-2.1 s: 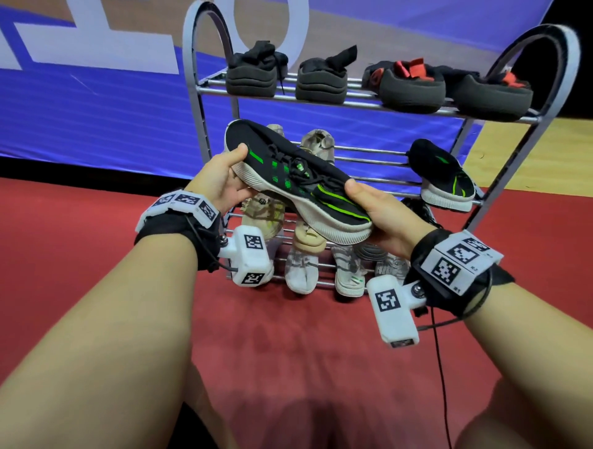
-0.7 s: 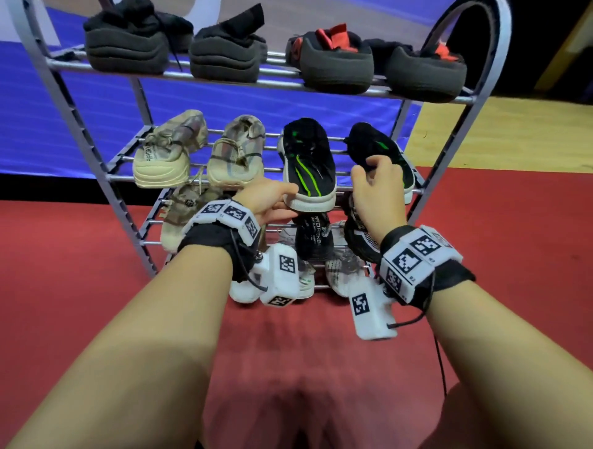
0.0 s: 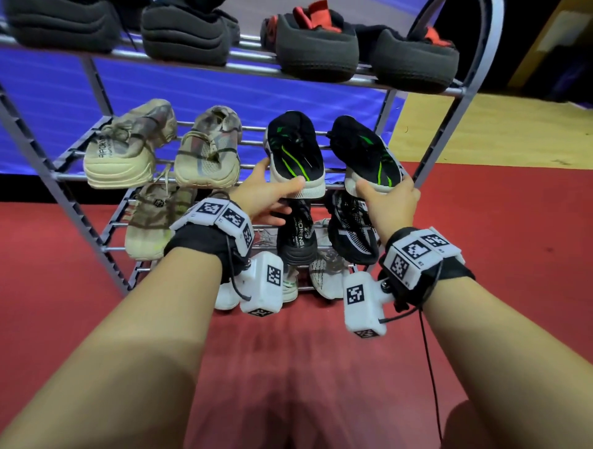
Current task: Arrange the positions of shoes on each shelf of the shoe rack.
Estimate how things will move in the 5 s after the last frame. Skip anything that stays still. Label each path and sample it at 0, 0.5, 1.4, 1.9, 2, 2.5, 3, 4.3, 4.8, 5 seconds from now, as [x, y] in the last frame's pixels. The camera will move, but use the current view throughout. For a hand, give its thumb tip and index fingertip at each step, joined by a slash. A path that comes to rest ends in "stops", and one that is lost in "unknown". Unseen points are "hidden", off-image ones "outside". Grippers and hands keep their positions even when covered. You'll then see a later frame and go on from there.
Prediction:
beige chunky sneaker with lettered tongue: [208, 147] [208, 147] [208, 147] [208, 147] [208, 147] [196, 145] [197, 147] [251, 179] [221, 152] [231, 174]
left hand: [304, 180]/[279, 161] [303, 180]/[292, 153] [306, 184]/[279, 157] [221, 163]/[222, 156] [185, 162]/[186, 154] [129, 170]/[77, 149] [127, 168]/[90, 150] [243, 250]/[213, 172] [263, 212]/[186, 151] [244, 215]/[201, 165]
right hand: [359, 175]/[397, 175] [369, 178]/[391, 171] [370, 179]/[403, 173] [289, 170]/[302, 144] [261, 172]/[275, 149] [190, 167]/[241, 151] [194, 171]/[217, 161] [287, 104]/[266, 135] [250, 137]/[234, 142] [268, 148]/[249, 153]

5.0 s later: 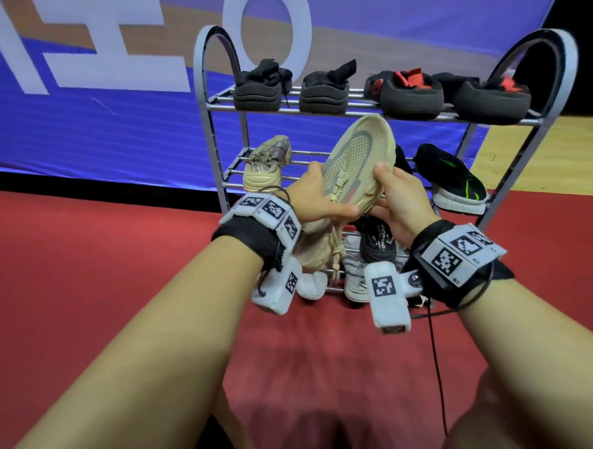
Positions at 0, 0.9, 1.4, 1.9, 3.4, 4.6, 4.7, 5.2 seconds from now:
beige chunky sneaker with lettered tongue: [350, 181] [321, 174] [314, 174] [312, 173] [314, 170] stops
left hand: [356, 208]/[326, 176] [269, 183]/[277, 192] [299, 176]/[301, 186] [306, 175]/[312, 184] [260, 187]/[247, 182] [276, 239]/[247, 230] [278, 239]/[250, 230] [261, 232]/[253, 219]
right hand: [375, 164]/[363, 167] [367, 161]/[351, 164] [326, 188]/[325, 210] [319, 186]/[313, 204] [332, 172]/[330, 180] [308, 250]/[332, 233] [307, 251]/[332, 234] [303, 249]/[332, 234]

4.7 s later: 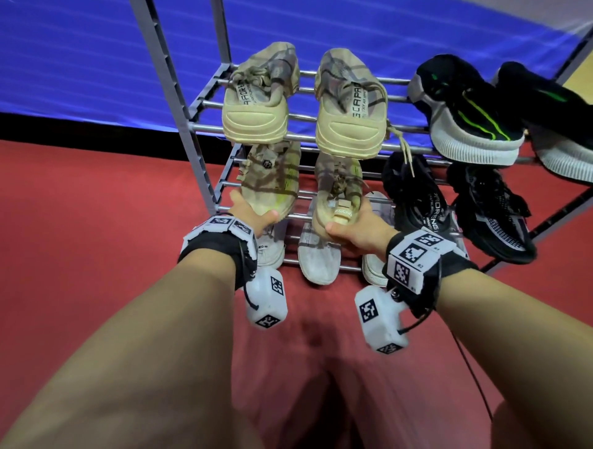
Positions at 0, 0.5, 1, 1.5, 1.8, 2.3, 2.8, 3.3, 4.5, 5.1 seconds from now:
khaki knit sneaker with lime streak: [271, 179] [263, 178] [215, 210] [195, 272] [203, 263] [230, 275] [265, 229] [246, 229] [273, 179] hidden
left hand: [278, 211]/[237, 196] [253, 203]/[241, 181] [168, 219]/[185, 185] [23, 248]/[99, 190] [25, 172]/[68, 158] [52, 186]/[71, 181] [157, 180]/[171, 231] [220, 223]/[210, 246] [254, 199]/[263, 190] unknown
right hand: [322, 229]/[354, 201] [316, 228]/[355, 202] [284, 209]/[316, 173] [276, 203]/[263, 203] [304, 208]/[287, 250] [295, 218]/[279, 241] [295, 203]/[275, 216] [279, 201]/[261, 220] [334, 201]/[360, 203] [319, 225]/[347, 202]

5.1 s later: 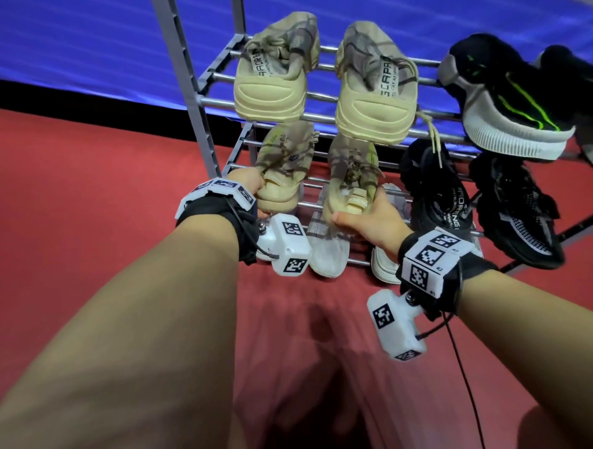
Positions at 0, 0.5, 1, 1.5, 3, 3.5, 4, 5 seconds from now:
black sneaker with gray mesh pattern: [517, 209] [517, 209] [517, 209] [528, 198] [583, 232] [588, 302] [518, 260] [549, 168]
right hand: [331, 214]/[361, 192] [331, 217]/[362, 191] [419, 220]/[430, 191] [504, 243]/[547, 213] outside outside outside [588, 217]/[527, 218]

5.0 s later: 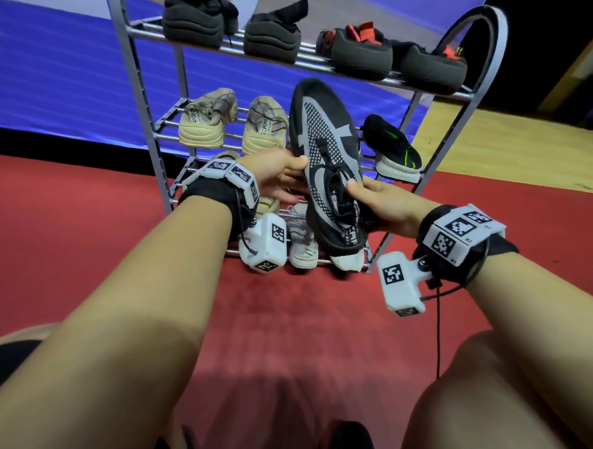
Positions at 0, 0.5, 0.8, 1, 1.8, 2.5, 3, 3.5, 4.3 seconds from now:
black sneaker with gray mesh pattern: [327, 165] [363, 246] [373, 232] [378, 225] [366, 205] [362, 208] [363, 204] [364, 202] [364, 208]
left hand: [309, 161]/[308, 174] [296, 202]/[292, 209] unknown
right hand: [341, 184]/[329, 190] [354, 226]/[376, 249] unknown

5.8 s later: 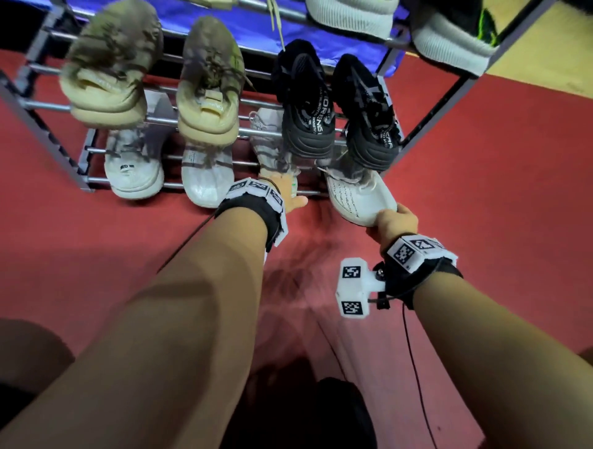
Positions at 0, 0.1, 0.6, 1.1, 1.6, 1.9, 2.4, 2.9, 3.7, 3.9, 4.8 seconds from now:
white sneaker with green heel tab: [358, 190] [362, 197] [364, 220] [308, 198] [321, 226] [335, 228] [331, 241] [329, 246] [337, 191] [338, 187] [340, 179]
left hand: [303, 197]/[284, 186] [312, 203]/[290, 183] [287, 161]/[277, 178] [238, 172]/[242, 189] [296, 238]/[285, 232] [313, 246]/[304, 232] [314, 259]/[314, 249] [299, 232]/[301, 232] [292, 184]/[263, 162] [306, 190]/[263, 172] [294, 204]/[271, 167]
right hand: [381, 218]/[386, 202] [388, 226]/[394, 211] [457, 226]/[439, 206] [401, 206]/[373, 212] [332, 229]/[323, 241] [321, 241]/[316, 243] [336, 257]/[329, 258] [336, 258]/[334, 250] [340, 202]/[342, 195] [341, 196]/[345, 196] [347, 192]/[346, 189]

